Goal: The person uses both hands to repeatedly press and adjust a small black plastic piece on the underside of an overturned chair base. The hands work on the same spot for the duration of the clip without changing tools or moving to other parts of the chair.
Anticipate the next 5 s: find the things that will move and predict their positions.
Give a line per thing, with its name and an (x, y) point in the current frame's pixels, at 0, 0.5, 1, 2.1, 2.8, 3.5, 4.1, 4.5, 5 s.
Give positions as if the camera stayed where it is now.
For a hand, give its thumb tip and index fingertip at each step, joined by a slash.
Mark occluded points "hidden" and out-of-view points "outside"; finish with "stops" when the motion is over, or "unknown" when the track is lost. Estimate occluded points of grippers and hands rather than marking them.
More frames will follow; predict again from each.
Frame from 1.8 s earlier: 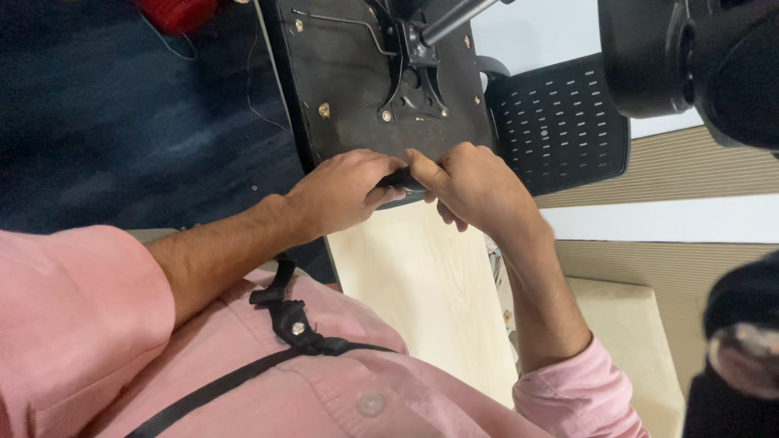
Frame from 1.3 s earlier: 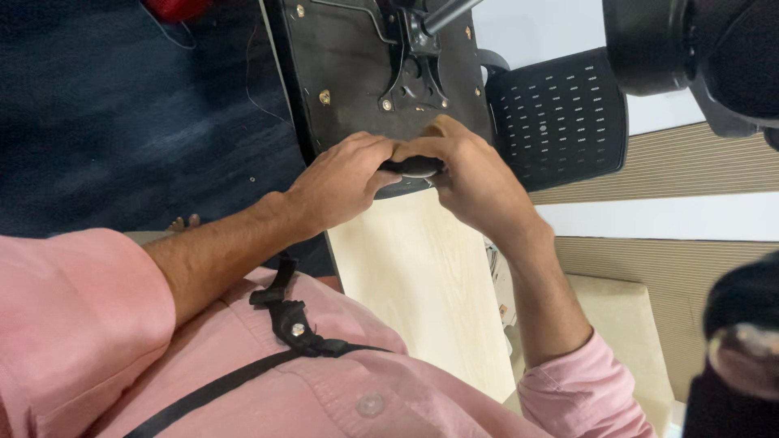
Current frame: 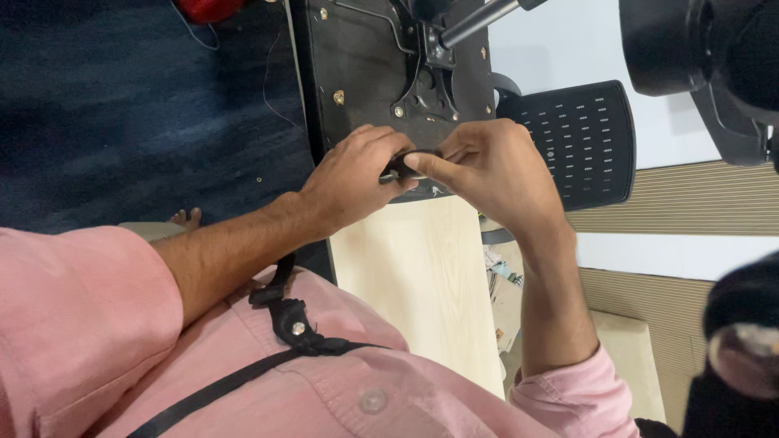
black-handled screwdriver: (409, 162) (417, 163) (412, 163) (409, 159) (411, 163) (411, 167) (411, 173) (427, 170) (415, 168)
right hand: (418, 167)/(445, 163) (427, 175)/(424, 144) (428, 162)/(446, 158) (422, 154)/(436, 165) (419, 151)/(427, 160) (425, 149)/(451, 189) (419, 158)/(453, 202) (437, 180)/(437, 155) (416, 145)/(445, 194)

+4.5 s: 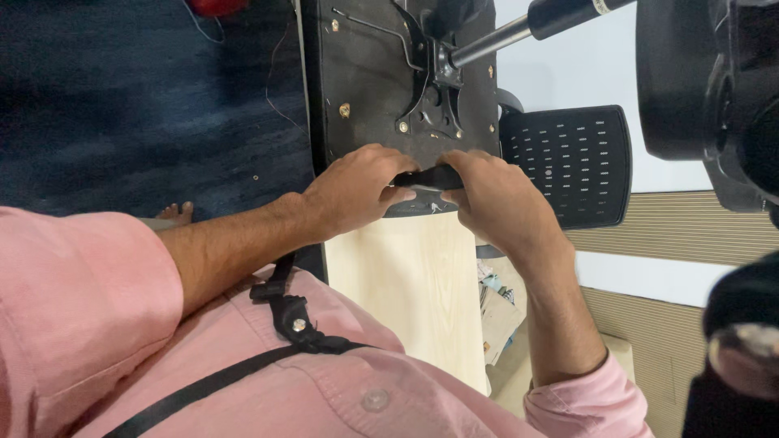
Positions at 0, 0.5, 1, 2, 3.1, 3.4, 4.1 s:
black-handled screwdriver: (431, 178) (419, 175) (423, 171) (411, 172) (414, 178) (420, 182) (413, 185)
left hand: (415, 196)/(416, 171) (415, 191)/(410, 164) (410, 185)/(417, 170) (414, 190)/(415, 169) (411, 195)/(413, 173) (406, 197)/(416, 176) (409, 201)/(405, 182)
right hand: (440, 188)/(442, 164) (422, 153)/(447, 201) (424, 187)/(428, 157) (420, 156)/(445, 193) (424, 168)/(433, 165) (422, 190)/(432, 181) (433, 172)/(439, 192)

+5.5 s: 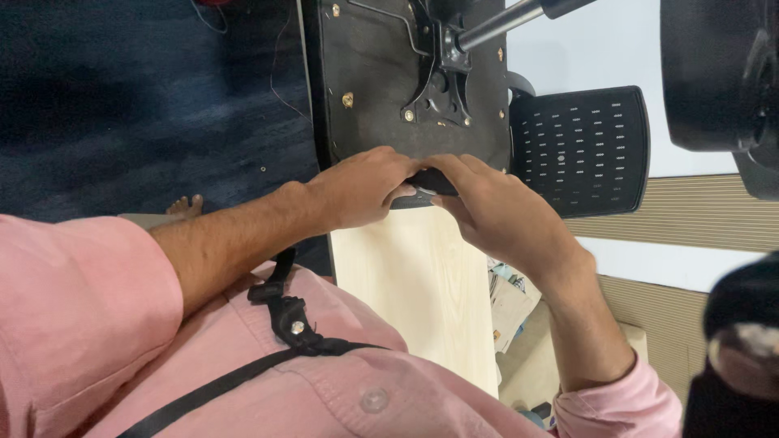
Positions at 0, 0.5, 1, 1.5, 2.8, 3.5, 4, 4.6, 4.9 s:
black-handled screwdriver: (430, 181) (422, 181) (425, 181) (419, 181) (440, 173) (444, 166) (433, 169) (429, 166) (435, 174)
left hand: (411, 198)/(422, 179) (419, 209)/(417, 175) (412, 195)/(420, 168) (418, 201)/(420, 166) (415, 190)/(417, 174) (416, 183)/(418, 162) (417, 185)/(418, 167) (417, 193)/(408, 161) (419, 188)/(415, 164)
right hand: (435, 201)/(431, 162) (427, 171)/(451, 191) (427, 158)/(460, 210) (437, 174)/(456, 189) (432, 185)/(442, 138) (450, 177)/(457, 147) (446, 185)/(442, 152) (445, 176)/(460, 158) (422, 187)/(418, 154)

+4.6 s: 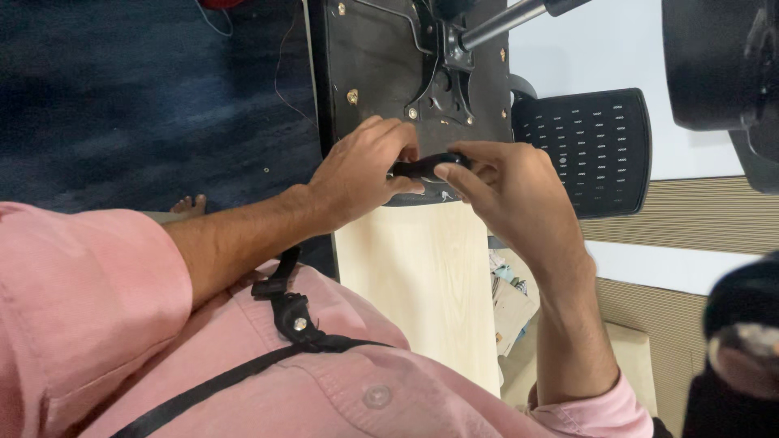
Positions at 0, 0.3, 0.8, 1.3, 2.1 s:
right hand: (447, 174)/(461, 156) (424, 184)/(419, 151) (439, 173)/(444, 135) (449, 180)/(459, 154) (448, 163)/(442, 141)

